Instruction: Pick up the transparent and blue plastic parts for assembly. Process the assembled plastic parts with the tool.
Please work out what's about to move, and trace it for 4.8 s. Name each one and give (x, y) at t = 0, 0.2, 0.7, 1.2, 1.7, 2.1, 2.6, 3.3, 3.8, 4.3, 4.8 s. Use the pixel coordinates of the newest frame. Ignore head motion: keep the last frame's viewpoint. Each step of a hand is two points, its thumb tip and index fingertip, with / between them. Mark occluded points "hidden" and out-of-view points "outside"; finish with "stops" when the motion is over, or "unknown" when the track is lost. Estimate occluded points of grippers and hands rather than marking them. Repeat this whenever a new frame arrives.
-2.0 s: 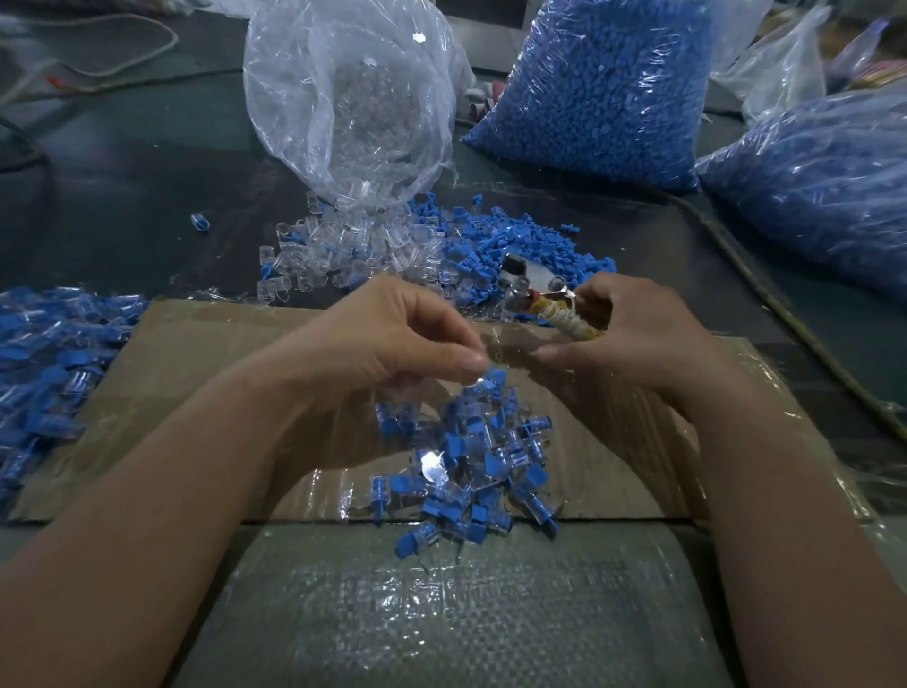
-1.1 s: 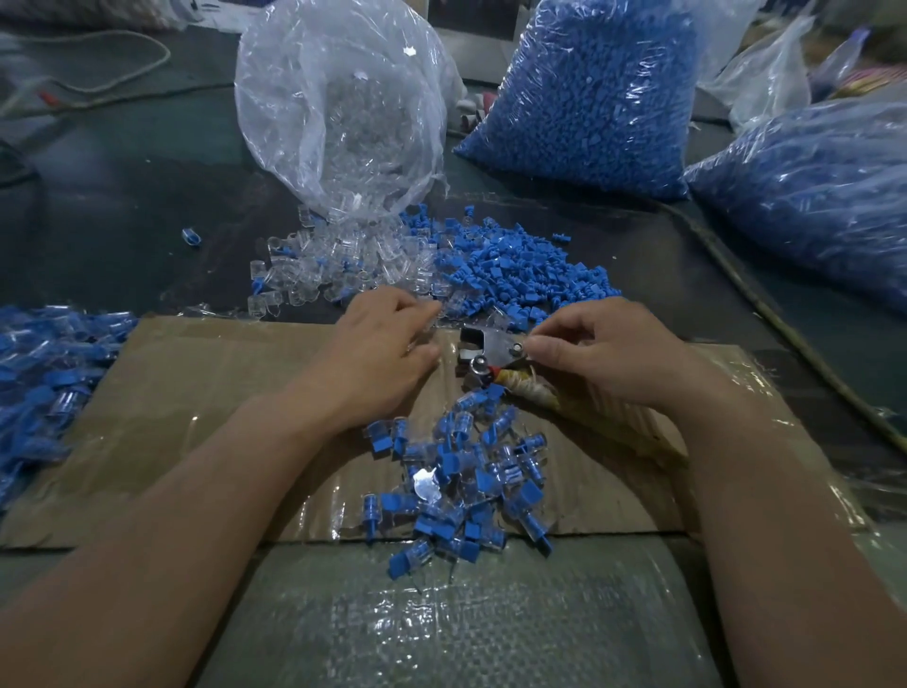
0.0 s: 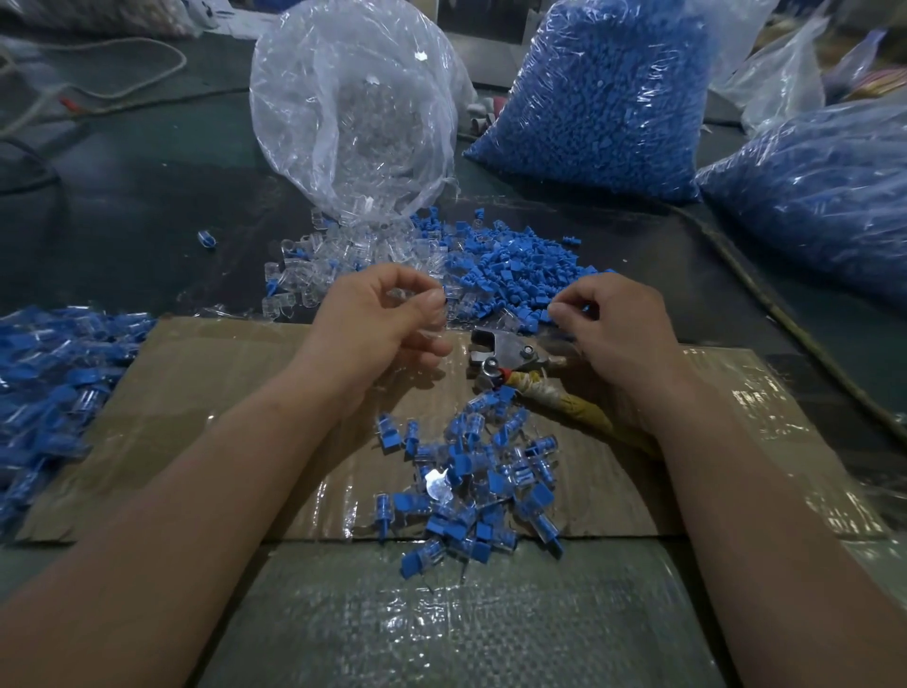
metal pliers with yellow taped handle: (534, 384) (534, 384) (534, 384) (534, 384) (534, 384) (534, 384) (534, 384) (534, 384) (532, 383) (535, 359) (543, 305)
clear plastic housing: (441, 301) (438, 300) (451, 307) (471, 319) (468, 315) (469, 325) (472, 327) (471, 332) (456, 314) (446, 308) (442, 290)
small blue plastic insert: hidden (552, 302) (502, 301) (479, 318) (473, 311) (476, 325) (477, 324) (478, 331) (457, 310) (452, 303) (447, 285)
left hand: (438, 300)/(443, 298) (432, 300)/(437, 304) (449, 318)/(446, 301) (471, 333)/(463, 323) (469, 325)/(468, 309) (470, 337)/(470, 327) (468, 339)/(472, 327) (471, 342)/(468, 332) (452, 320)/(449, 313) (444, 318)/(446, 311) (439, 299)/(442, 289)
right hand: (547, 298)/(547, 304) (543, 294)/(550, 299) (496, 304)/(496, 297) (479, 312)/(485, 316) (463, 322)/(460, 275) (463, 342)/(461, 296) (469, 336)/(467, 288) (466, 346)/(461, 298) (548, 436)/(536, 351) (548, 387)/(545, 366) (551, 344)/(555, 320)

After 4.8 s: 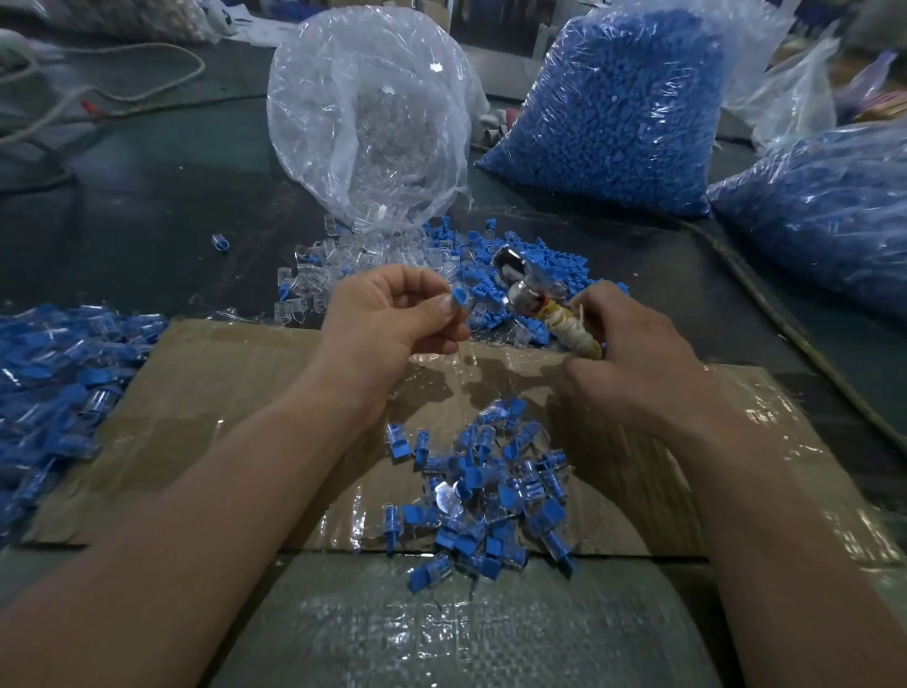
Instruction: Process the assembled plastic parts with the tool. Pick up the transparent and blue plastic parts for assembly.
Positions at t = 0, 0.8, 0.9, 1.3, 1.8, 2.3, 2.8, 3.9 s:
metal pliers with yellow taped handle: (556, 318) (529, 335) (529, 335) (522, 336) (544, 328) (542, 374) (537, 383) (535, 388)
clear plastic housing: (455, 301) (459, 300) (460, 300) (455, 301) (457, 311) (509, 410) hidden hidden
small blue plastic insert: (461, 295) (462, 295) (463, 295) (456, 295) (461, 307) (518, 408) hidden hidden
left hand: (452, 309)/(455, 300) (459, 311)/(462, 299) (459, 309)/(462, 299) (452, 307)/(455, 299) (454, 316)/(454, 307) (510, 415)/(508, 409) (417, 299)/(426, 288) (425, 323)/(439, 305)
right hand: (562, 357)/(567, 333) (526, 370)/(531, 348) (527, 370)/(530, 350) (519, 372)/(537, 363) (545, 364)/(554, 335) (524, 413)/(550, 363) (526, 423)/(533, 347) (574, 310)/(561, 309)

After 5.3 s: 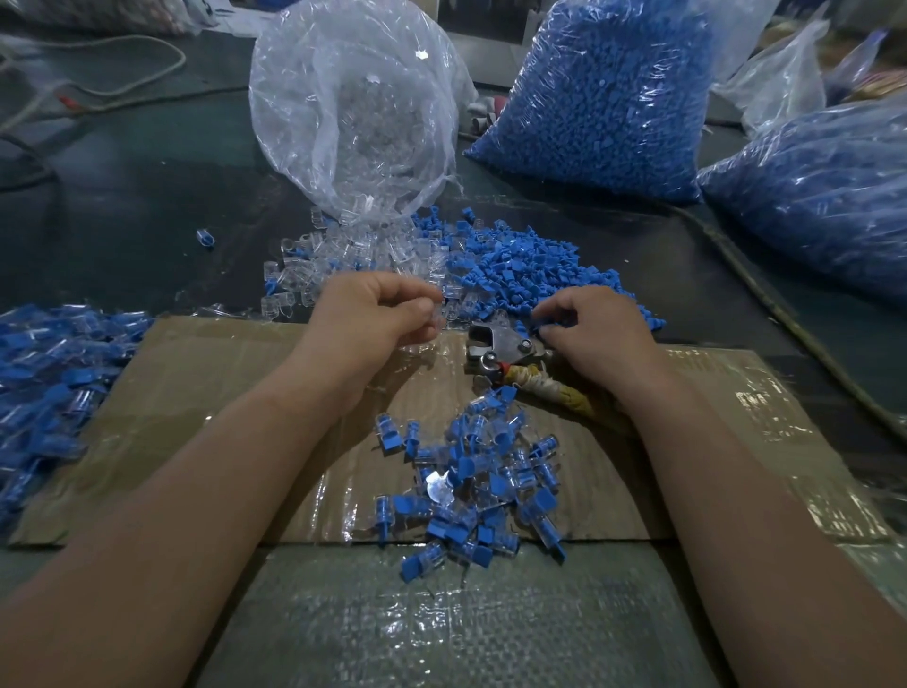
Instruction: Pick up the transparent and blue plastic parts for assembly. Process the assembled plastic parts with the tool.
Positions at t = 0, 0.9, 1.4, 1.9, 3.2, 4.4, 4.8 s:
clear plastic housing: (438, 311) (470, 321) (471, 317) (473, 323) (473, 325) (463, 318) (458, 312)
small blue plastic insert: (539, 321) (492, 299) (480, 316) (481, 315) (480, 323) (467, 315) (463, 308)
left hand: (426, 307)/(442, 297) (459, 332)/(472, 308) (462, 331)/(472, 307) (464, 329)/(481, 313) (473, 342)/(471, 324) (464, 330)/(463, 325) (459, 324)/(455, 315)
right hand: (539, 319)/(526, 304) (492, 296)/(495, 289) (473, 313)/(480, 317) (477, 311)/(484, 324) (466, 343)/(457, 292) (522, 357)/(523, 292) (548, 432)/(542, 349)

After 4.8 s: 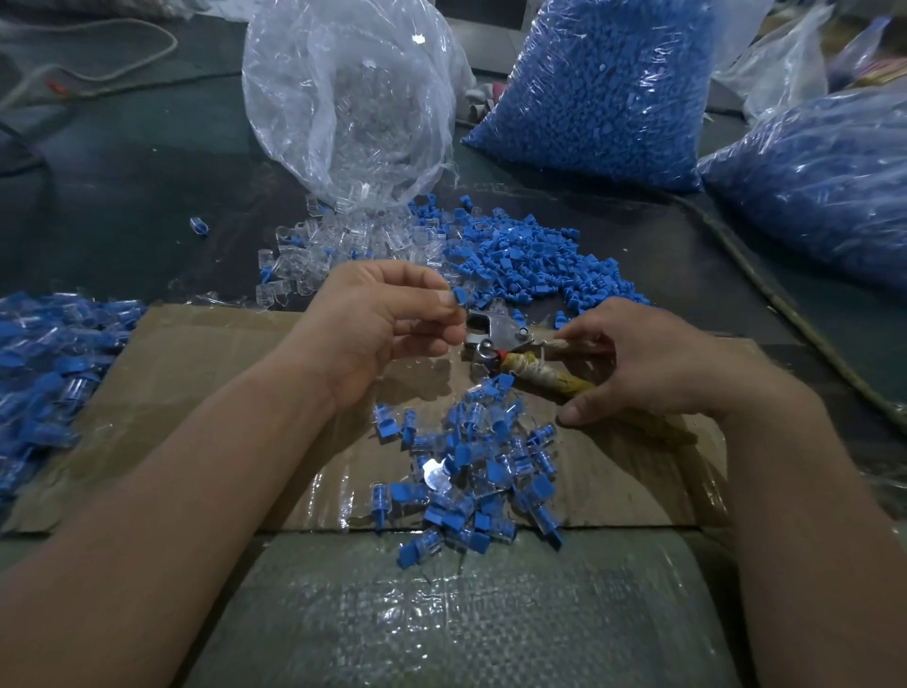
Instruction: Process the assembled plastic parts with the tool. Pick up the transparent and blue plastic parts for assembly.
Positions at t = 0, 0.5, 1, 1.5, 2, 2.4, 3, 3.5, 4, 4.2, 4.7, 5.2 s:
metal pliers with yellow taped handle: (527, 366) (553, 282) (517, 298) (516, 304) (509, 304) (513, 299) (536, 325) (517, 355) (518, 362) stops
clear plastic housing: (456, 299) (438, 282) (437, 272) (442, 272) (436, 272) (438, 268) (483, 385) hidden hidden hidden hidden hidden
small blue plastic insert: (461, 295) (444, 274) (440, 263) (445, 264) (438, 264) (442, 263) (490, 384) hidden hidden hidden hidden hidden
left hand: (457, 311)/(453, 302) (440, 289)/(436, 282) (441, 283)/(438, 273) (440, 279)/(441, 272) (437, 274)/(438, 269) (432, 273)/(433, 266) (480, 387)/(478, 380) (414, 273)/(412, 280) (421, 287)/(422, 292) (416, 290)/(422, 292) (427, 295)/(427, 266) (423, 300)/(428, 273)
right hand: (547, 421)/(540, 338) (583, 330)/(579, 314) (534, 337)/(533, 300) (513, 348)/(522, 328) (518, 346)/(528, 333) (522, 337)/(524, 307) (518, 366)/(559, 312) (511, 400)/(533, 331) (512, 361)/(530, 342) (527, 307)/(529, 313) (521, 314)/(495, 307) (538, 290)/(523, 270)

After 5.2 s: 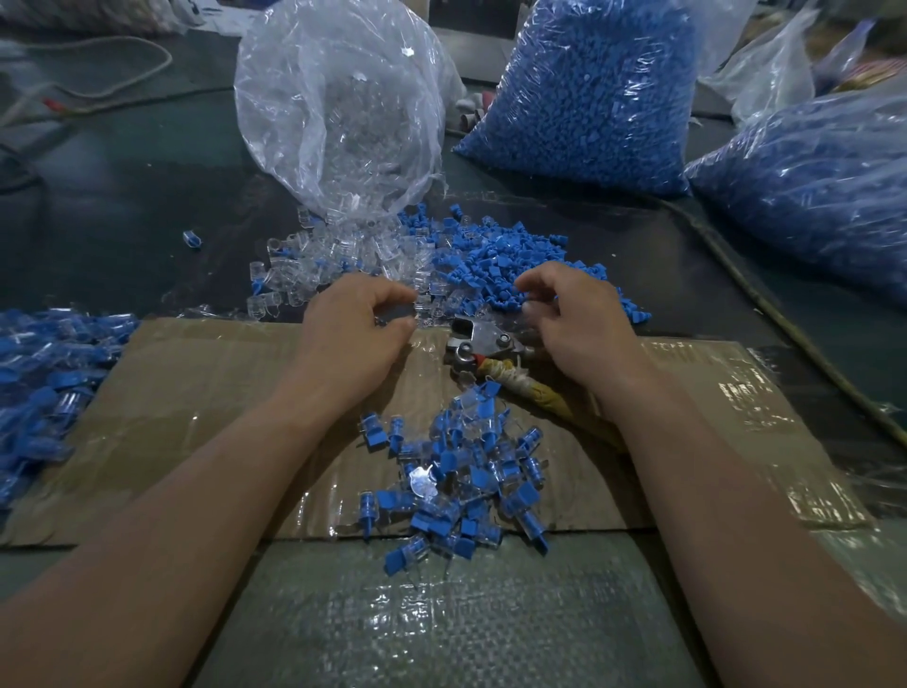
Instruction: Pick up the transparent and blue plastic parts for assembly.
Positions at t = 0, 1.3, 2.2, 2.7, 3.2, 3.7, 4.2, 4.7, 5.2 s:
clear plastic housing: hidden hidden (392, 326) (399, 317) (444, 295) (456, 302) (458, 312) (453, 308) (458, 326)
small blue plastic insert: (522, 296) (516, 302) (516, 305) (517, 305) (501, 291) (476, 298) (467, 309) (462, 316) (463, 326)
left hand: (411, 309)/(417, 282) (440, 298)/(429, 289) (393, 327)/(397, 303) (397, 328)/(406, 308) (430, 306)/(439, 299) (448, 315)/(460, 305) (451, 321)/(467, 321) (454, 315)/(449, 311) (467, 341)/(467, 322)
right hand: (526, 297)/(511, 278) (525, 306)/(507, 278) (526, 305)/(510, 283) (523, 307)/(508, 280) (495, 296)/(493, 264) (470, 309)/(472, 291) (458, 323)/(465, 294) (452, 330)/(443, 287) (447, 346)/(458, 312)

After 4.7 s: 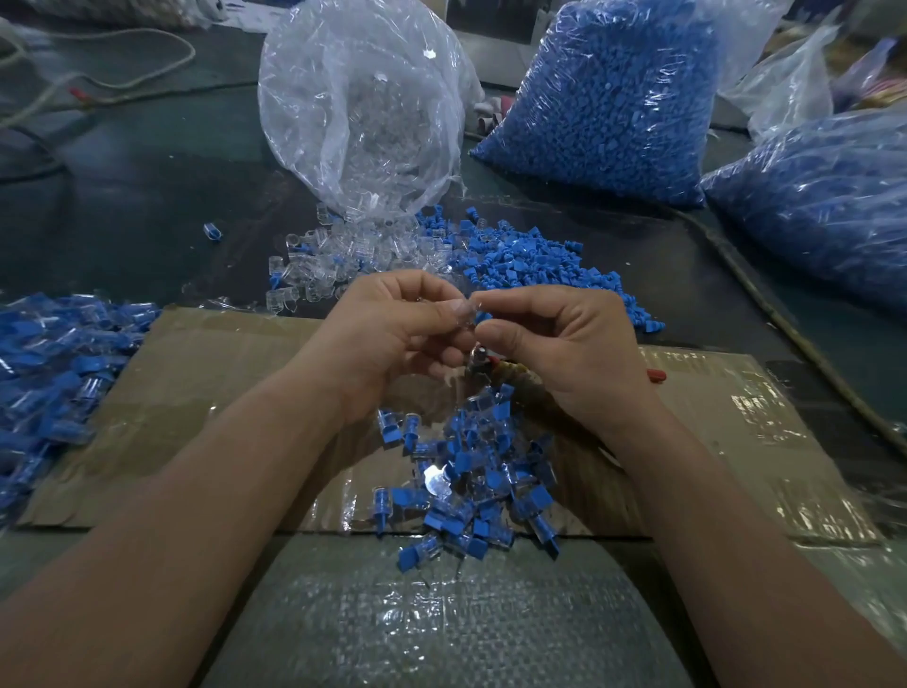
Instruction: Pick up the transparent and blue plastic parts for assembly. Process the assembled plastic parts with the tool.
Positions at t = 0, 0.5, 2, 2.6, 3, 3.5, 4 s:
metal pliers with yellow taped handle: (513, 373) (513, 373) (513, 373) (524, 379) (529, 358) (555, 311) (535, 311)
clear plastic housing: (472, 309) (476, 327) (469, 321) (454, 309) (448, 303) (441, 294) (449, 289)
small blue plastic insert: (482, 318) (482, 327) (475, 321) (460, 305) (454, 299) (446, 288) (455, 282)
left hand: (473, 316)/(468, 312) (484, 343)/(486, 324) (471, 337)/(466, 323) (456, 321)/(451, 310) (451, 317)/(445, 306) (443, 302)/(439, 293) (449, 296)/(447, 284)
right hand: (472, 331)/(464, 288) (465, 347)/(478, 314) (480, 339)/(478, 297) (536, 423)/(530, 354) (531, 378)/(537, 357) (566, 342)/(571, 325) (537, 345)/(539, 317)

